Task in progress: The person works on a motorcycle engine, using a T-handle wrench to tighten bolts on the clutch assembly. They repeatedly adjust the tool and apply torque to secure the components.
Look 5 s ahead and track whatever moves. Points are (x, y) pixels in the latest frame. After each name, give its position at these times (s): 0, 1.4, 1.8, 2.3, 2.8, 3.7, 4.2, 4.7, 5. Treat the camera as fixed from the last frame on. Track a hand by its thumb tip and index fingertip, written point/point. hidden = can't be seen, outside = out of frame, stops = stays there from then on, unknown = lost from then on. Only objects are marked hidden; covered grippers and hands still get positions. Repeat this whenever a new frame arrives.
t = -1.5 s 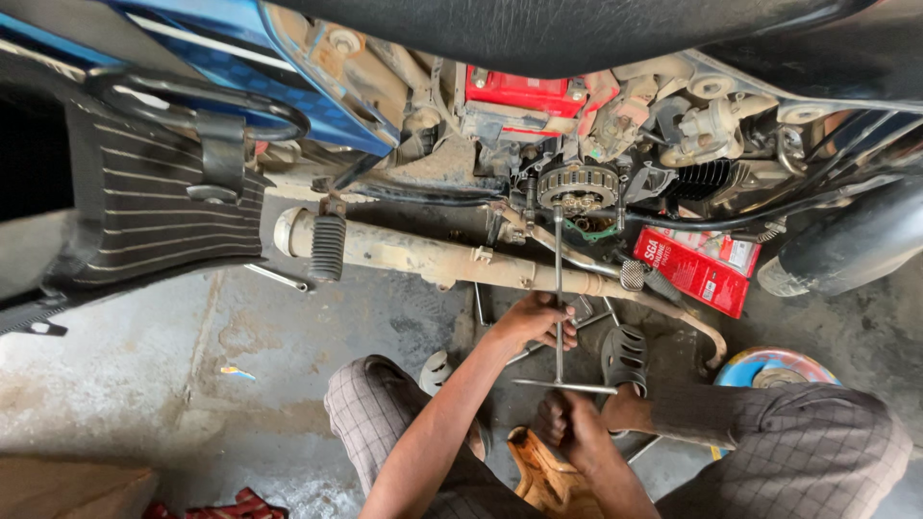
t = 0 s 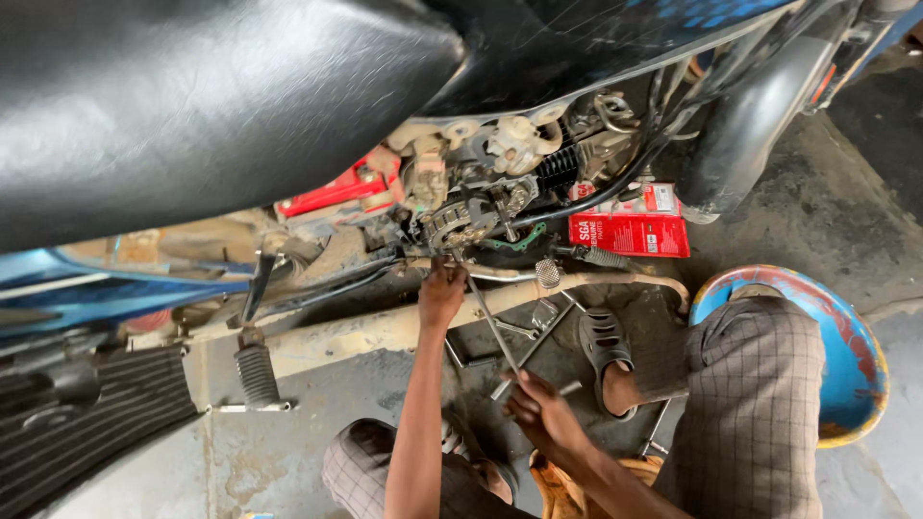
steel T-handle socket wrench: (493, 326) (522, 367) (528, 360) (502, 320) (502, 319) (511, 314) (506, 324) (495, 323) (493, 325)
left hand: (460, 265)/(450, 263) (447, 272)/(431, 249) (455, 268)/(449, 254) (480, 292)/(491, 288) (501, 300)/(507, 289) (533, 326)/(531, 332) (523, 348)/(524, 341) (508, 343)/(510, 347) (509, 345)/(510, 348)
right hand: (524, 376)/(504, 381) (550, 413)/(538, 424) (555, 407)/(540, 421) (527, 379)/(517, 384) (515, 368)/(506, 370) (550, 417)/(569, 392) (543, 399)/(531, 414) (544, 401)/(518, 438) (538, 398)/(518, 421)

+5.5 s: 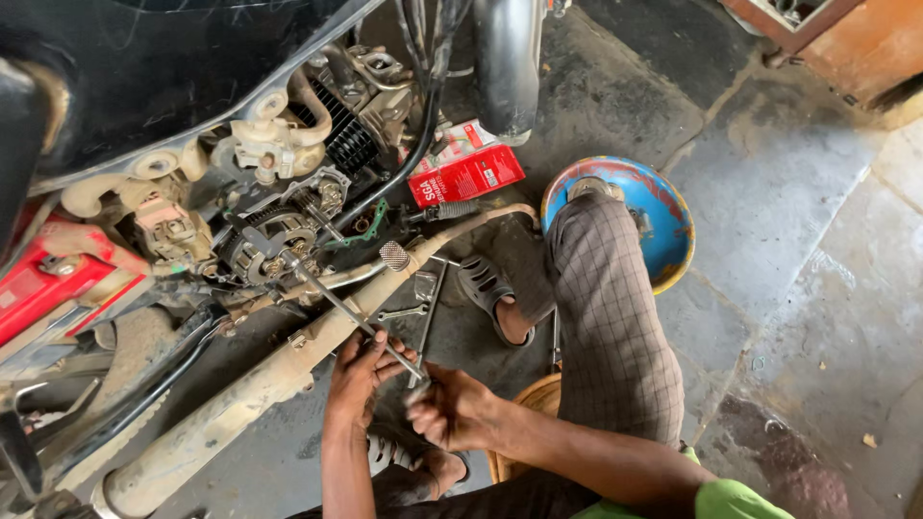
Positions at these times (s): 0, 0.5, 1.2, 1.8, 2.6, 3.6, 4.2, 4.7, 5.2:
steel T-handle socket wrench: (358, 320) (356, 318) (360, 315) (362, 318) (371, 319) (388, 304) (383, 306) (382, 308) (376, 309)
left hand: (380, 335)/(386, 336) (375, 334)/(381, 334) (373, 325)/(379, 324) (382, 325)/(384, 327) (383, 322)/(384, 318) (397, 300)/(403, 300) (396, 305)/(398, 305) (395, 308)/(397, 307) (408, 325)/(411, 320)
right hand: (427, 369)/(414, 412) (426, 373)/(434, 428) (428, 359)/(415, 409) (419, 382)/(443, 411) (407, 285)/(392, 267) (429, 309)/(410, 307) (450, 378)/(433, 339) (436, 373)/(431, 354) (456, 341)/(442, 398)

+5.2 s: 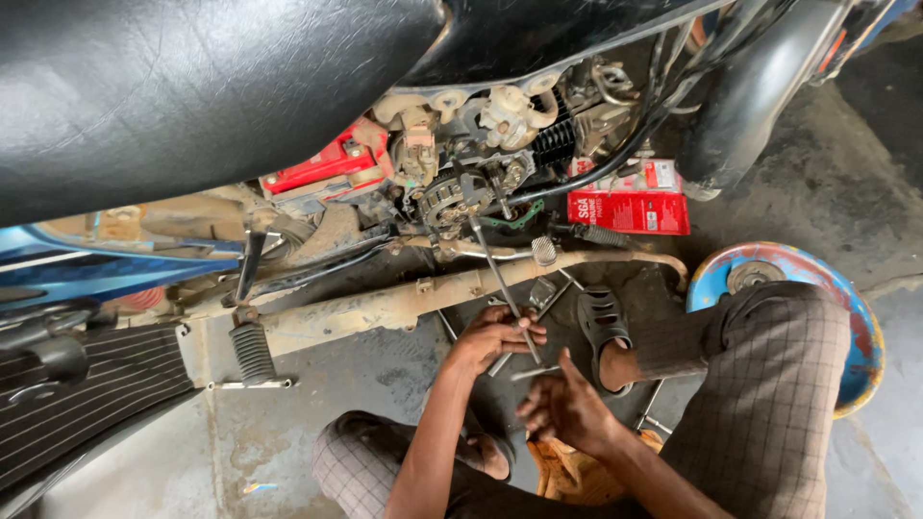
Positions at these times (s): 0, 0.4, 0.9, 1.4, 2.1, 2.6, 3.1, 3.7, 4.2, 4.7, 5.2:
left hand: (528, 320)/(531, 317) (525, 312)/(529, 315) (527, 309)/(529, 314) (535, 310)/(534, 315) (527, 312)/(530, 315) (528, 312)/(530, 316) (523, 311)/(527, 312) (524, 308)/(527, 310) (523, 307)/(525, 309) (525, 304)/(527, 305) (528, 299)/(531, 299)
right hand: (566, 356)/(530, 399) (561, 377)/(548, 382) (529, 396)/(560, 378) (551, 367)/(546, 393) (537, 375)/(528, 393) (557, 371)/(548, 376) (549, 372)/(531, 389) (560, 360)/(534, 372) (542, 361)/(521, 382) (546, 387)/(554, 367) (550, 373)/(553, 363)

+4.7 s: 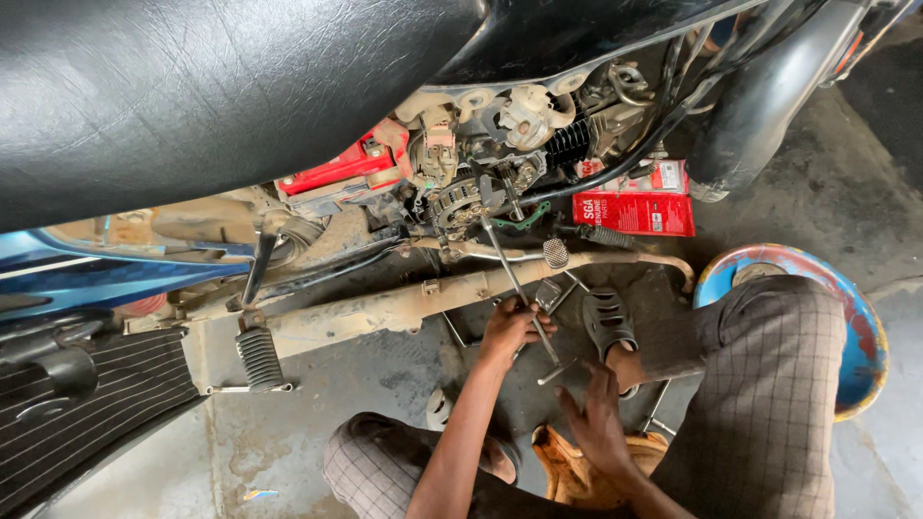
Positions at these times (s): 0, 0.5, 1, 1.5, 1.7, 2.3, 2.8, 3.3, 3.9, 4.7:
steel T-handle socket wrench: (522, 294) (523, 292) (520, 305) (500, 299) stops
left hand: (534, 306)/(536, 307) (537, 302)/(540, 302) (530, 312)/(535, 312) (510, 301)/(520, 304) (508, 299)/(520, 302) (508, 299)/(514, 301) (508, 293)/(509, 299) (504, 292)/(507, 299) (499, 288)/(503, 296) (501, 288)/(502, 292)
right hand: (558, 391)/(565, 370) (561, 376)/(562, 366) (551, 365)/(536, 371) (526, 359)/(516, 361) (524, 357)/(515, 360) (524, 392)/(539, 361) (541, 390)/(534, 398) (537, 379)/(528, 403) (546, 385)/(523, 400) (532, 365)/(517, 386)

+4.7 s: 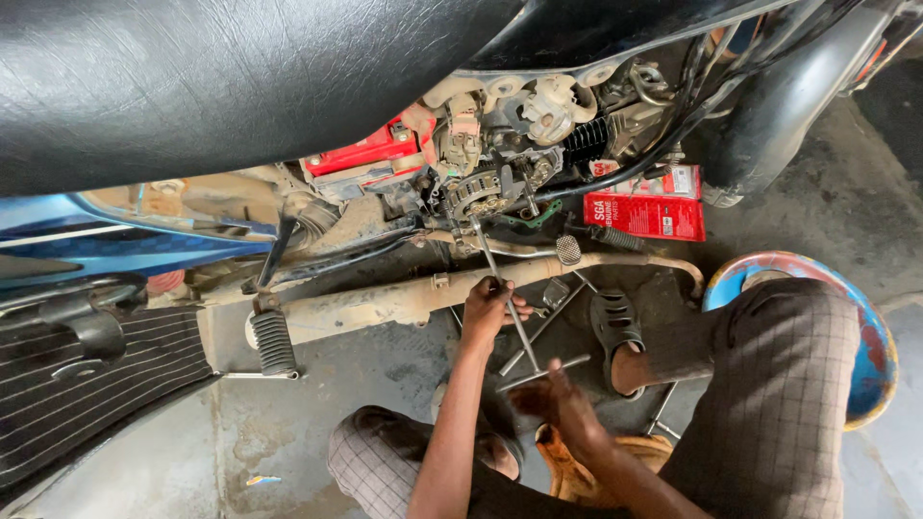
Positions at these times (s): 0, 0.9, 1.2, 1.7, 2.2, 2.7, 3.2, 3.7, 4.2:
steel T-handle socket wrench: (506, 297) (507, 296) (506, 296) (509, 297) (509, 297) (528, 302) (531, 290) stops
left hand: (511, 284)/(512, 288) (510, 284)/(508, 288) (508, 283)/(506, 284) (507, 281)/(505, 284) (508, 278)/(507, 281) (524, 284)/(530, 287) (529, 275)/(540, 276) (527, 278)/(543, 279) (538, 296)/(545, 302)
right hand: (539, 361)/(524, 381) (550, 363)/(520, 384) (550, 366)/(522, 384) (556, 366)/(527, 388) (543, 372)/(539, 374) (578, 375)/(557, 391) (574, 369)/(563, 386) (570, 373)/(555, 392) (565, 366)/(551, 393)

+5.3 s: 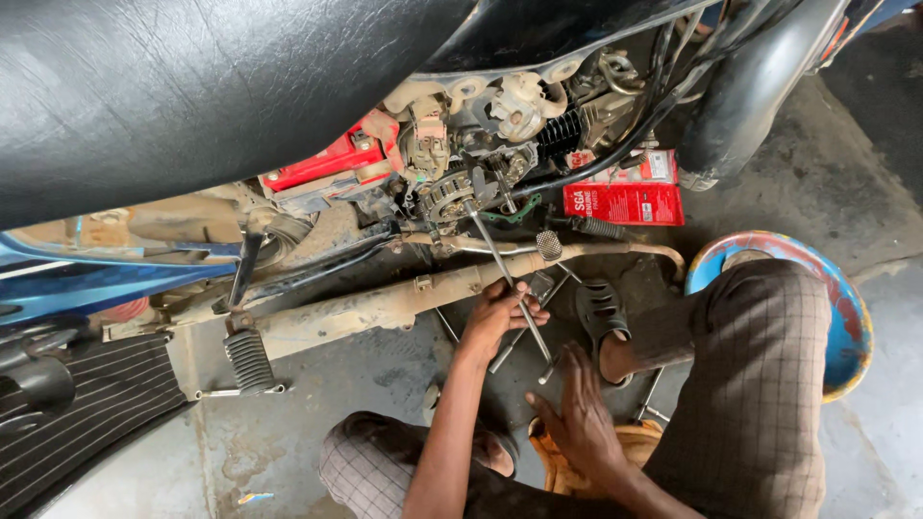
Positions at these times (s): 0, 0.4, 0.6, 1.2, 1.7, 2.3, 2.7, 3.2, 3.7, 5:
right hand: (558, 376)/(553, 365) (557, 379)/(561, 366) (557, 357)/(529, 384) (558, 373)/(544, 373) (553, 371)/(558, 371) (555, 358)/(544, 370) (564, 352)/(534, 377) (572, 354)/(540, 382) (560, 352)/(534, 379) (556, 357)/(561, 356)

